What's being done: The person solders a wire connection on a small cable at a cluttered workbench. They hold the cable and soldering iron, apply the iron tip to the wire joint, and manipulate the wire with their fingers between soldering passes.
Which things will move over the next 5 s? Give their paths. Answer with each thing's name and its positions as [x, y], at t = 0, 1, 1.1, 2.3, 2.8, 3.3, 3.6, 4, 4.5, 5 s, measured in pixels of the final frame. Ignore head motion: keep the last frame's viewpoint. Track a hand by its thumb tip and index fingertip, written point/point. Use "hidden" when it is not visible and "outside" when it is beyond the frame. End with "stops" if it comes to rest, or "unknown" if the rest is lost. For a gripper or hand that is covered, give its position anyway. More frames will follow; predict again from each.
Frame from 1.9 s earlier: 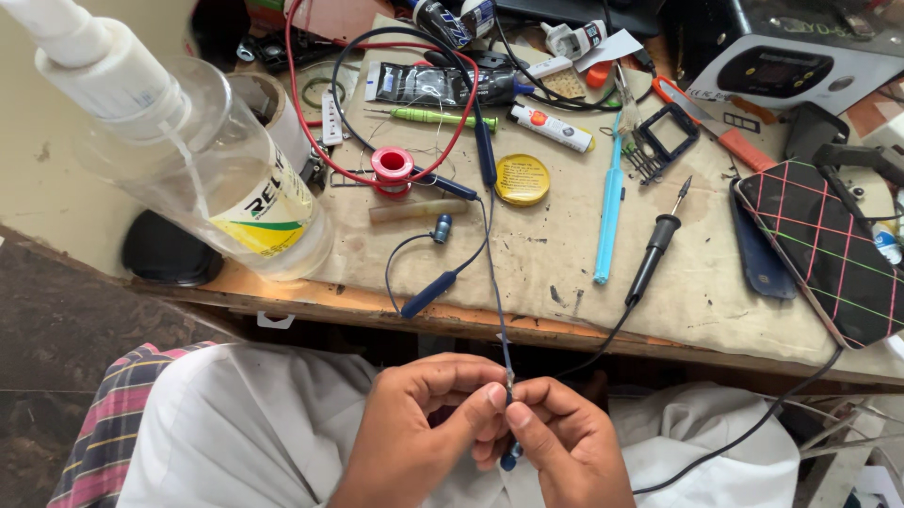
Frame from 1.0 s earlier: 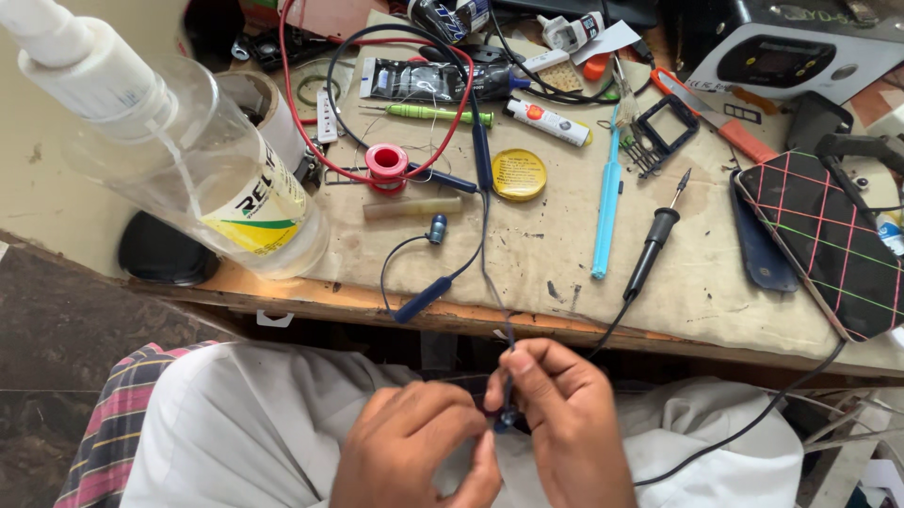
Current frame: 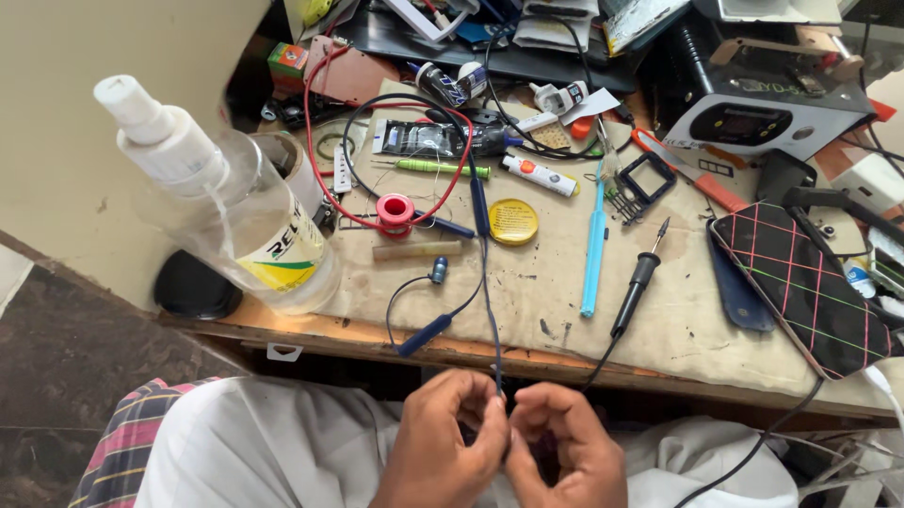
blue neckband earphones: [484, 271] [483, 257] [483, 255] [484, 204] [476, 175] [476, 174] [478, 181] stops
black soldering iron: [643, 275] [652, 266] [661, 265] [626, 296] [544, 323] [531, 323] [530, 326] [528, 326] [528, 326] [533, 321]
left hand: [499, 405]/[493, 407] [477, 394]/[464, 393] [476, 383]/[463, 386] [458, 238]/[449, 250] [441, 193]/[434, 203] [445, 229]/[427, 209] [449, 283]/[431, 236] [445, 299]/[428, 248] stops
right hand: [507, 441]/[521, 407] [652, 297]/[656, 279] [673, 299]/[666, 282] [659, 336]/[666, 319] [567, 354]/[581, 332] [548, 359]/[559, 341] [544, 361]/[559, 344] [540, 364]/[555, 345] [543, 364]/[556, 342] [550, 355]/[564, 335]

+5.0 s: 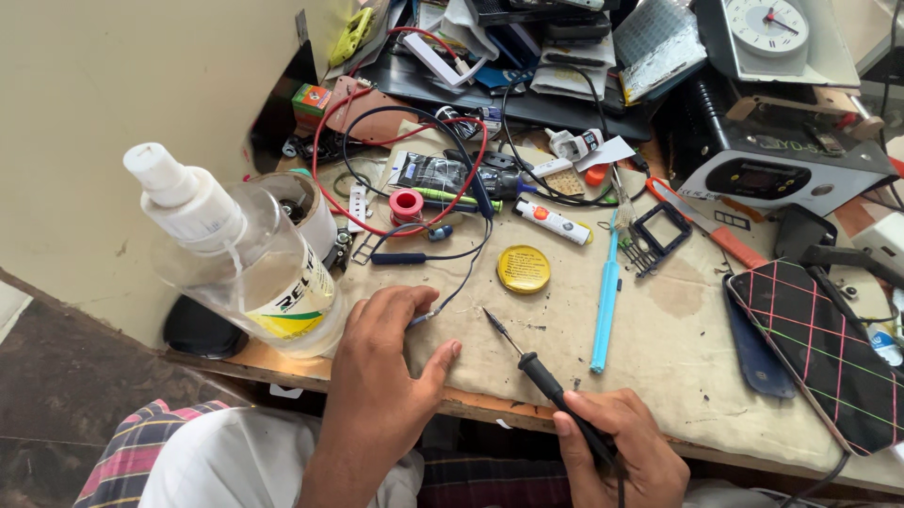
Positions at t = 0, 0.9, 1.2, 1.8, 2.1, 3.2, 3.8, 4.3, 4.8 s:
black soldering iron: [542, 378] [539, 378] [537, 382] [526, 391] [542, 396] [536, 398] [531, 392] stops
left hand: [450, 349]/[431, 297] [450, 350]/[431, 297] [447, 354]/[430, 295] [420, 354]/[408, 341] [426, 380]/[416, 369] [426, 390]/[427, 362] [424, 404]/[433, 368] [420, 400]/[431, 368] [421, 408]/[432, 371]
right hand: [559, 412]/[574, 392] [558, 414]/[571, 393] [562, 418]/[573, 394] [559, 427]/[571, 407] [574, 426]/[584, 406] [571, 430]/[577, 406] [563, 426]/[570, 398] stops

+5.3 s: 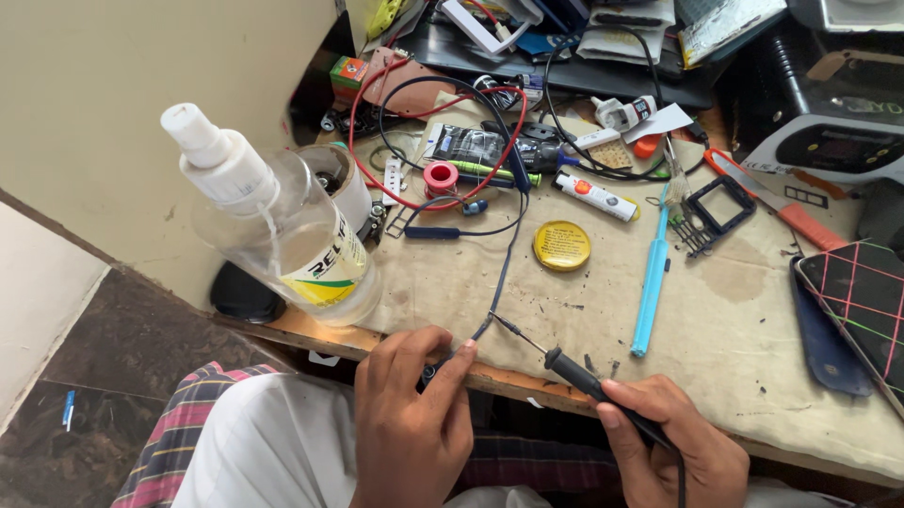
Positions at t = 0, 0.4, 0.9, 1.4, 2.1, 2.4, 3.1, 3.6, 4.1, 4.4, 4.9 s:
left hand: [459, 384]/[470, 347] [489, 387]/[473, 347] [479, 379]/[475, 349] [478, 382]/[475, 349] [479, 379]/[476, 346] [480, 379]/[477, 347] [480, 376]/[476, 345] [475, 375]/[472, 342] stops

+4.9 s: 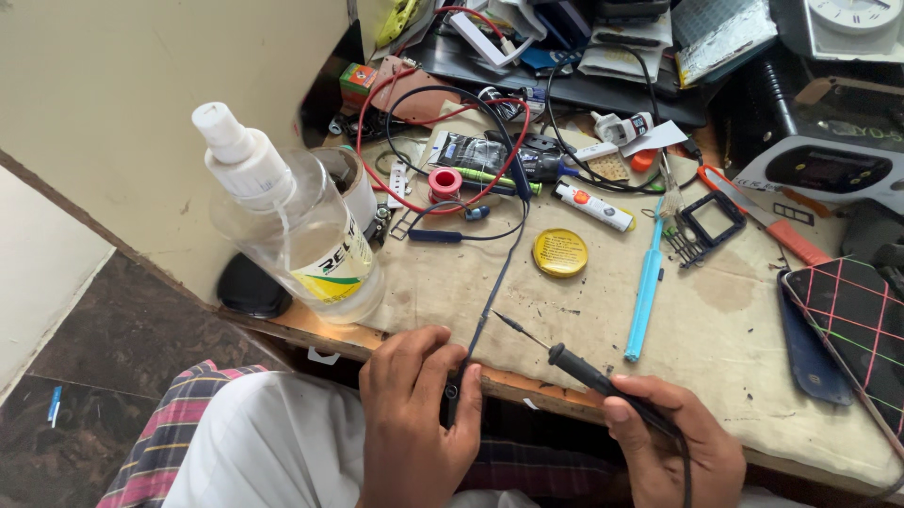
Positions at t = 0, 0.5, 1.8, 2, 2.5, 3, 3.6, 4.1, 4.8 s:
black soldering iron: [573, 365] [565, 366] [542, 372] [540, 374] [542, 373] [545, 370] [544, 369] [539, 371] [536, 375]
left hand: [474, 372]/[459, 352] [437, 353]/[425, 335] [439, 358]/[436, 330] [439, 355]/[436, 330] [438, 367]/[441, 336] [437, 367]/[440, 332] [438, 368]/[440, 336] [438, 366]/[441, 335] [441, 357]/[438, 334]
right hand: [610, 402]/[621, 381] [604, 403]/[612, 381] [572, 412]/[581, 387] stops

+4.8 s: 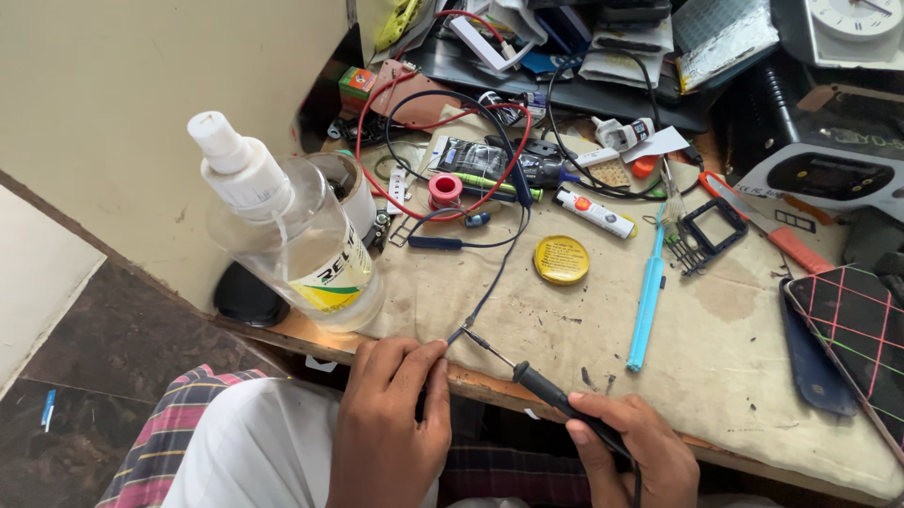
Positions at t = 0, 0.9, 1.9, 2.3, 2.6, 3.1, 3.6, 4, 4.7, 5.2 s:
black soldering iron: [538, 384] [565, 368] [542, 369] [552, 368] [557, 362] [539, 374] [535, 377] [540, 376] [593, 363] [606, 377]
left hand: [443, 368]/[440, 344] [439, 353]/[435, 328] [431, 339]/[432, 317] [445, 340]/[441, 308] [451, 330]/[440, 300] [453, 331]/[444, 298] [449, 345]/[440, 317] [418, 341]/[416, 317] [434, 350]/[430, 330] [449, 370]/[439, 348]
right hand: [573, 421]/[585, 396] [598, 404]/[613, 387] [575, 397]/[580, 380] [594, 395]/[595, 380] [597, 389]/[599, 376] [580, 399]/[584, 381] [573, 403]/[581, 386] [580, 404]/[587, 386] [632, 406]/[638, 386] [647, 426]/[652, 400]

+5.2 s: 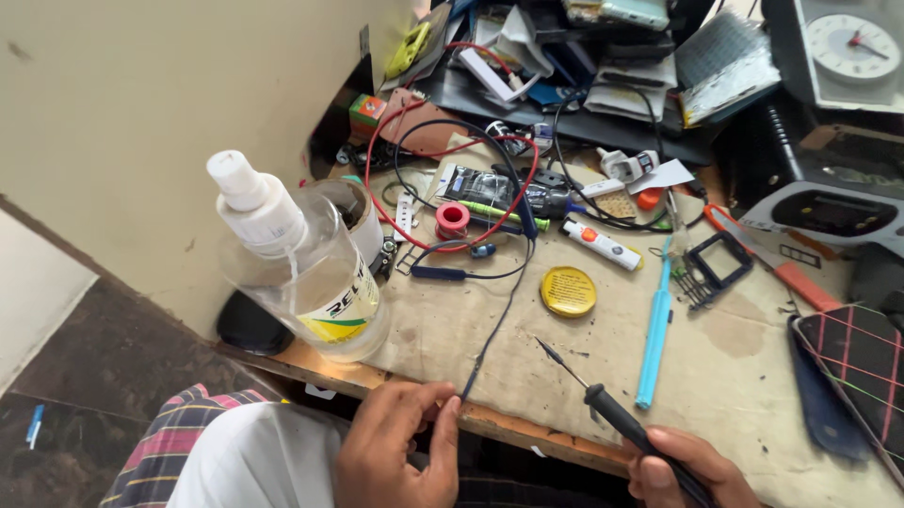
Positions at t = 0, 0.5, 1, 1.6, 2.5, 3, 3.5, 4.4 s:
blue neckband earphones: [528, 260] [531, 261] [522, 259] [519, 262] [515, 269] stops
black soldering iron: [610, 409] [643, 413] [635, 397] [628, 396] [630, 400] [737, 392] [731, 388] [714, 390]
left hand: [452, 402]/[443, 379] [483, 392]/[464, 363] [485, 402]/[440, 352] [453, 370]/[447, 355] [364, 404]/[379, 401] [424, 409]/[398, 428] [458, 398]/[445, 367] [456, 403]/[441, 367]
right hand: [653, 462]/[657, 434] [690, 480]/[694, 444] [669, 449]/[676, 429] [656, 441]/[668, 422] [666, 444]/[674, 423] [778, 449]/[785, 453] [760, 445]/[773, 440] [745, 435]/[753, 435]

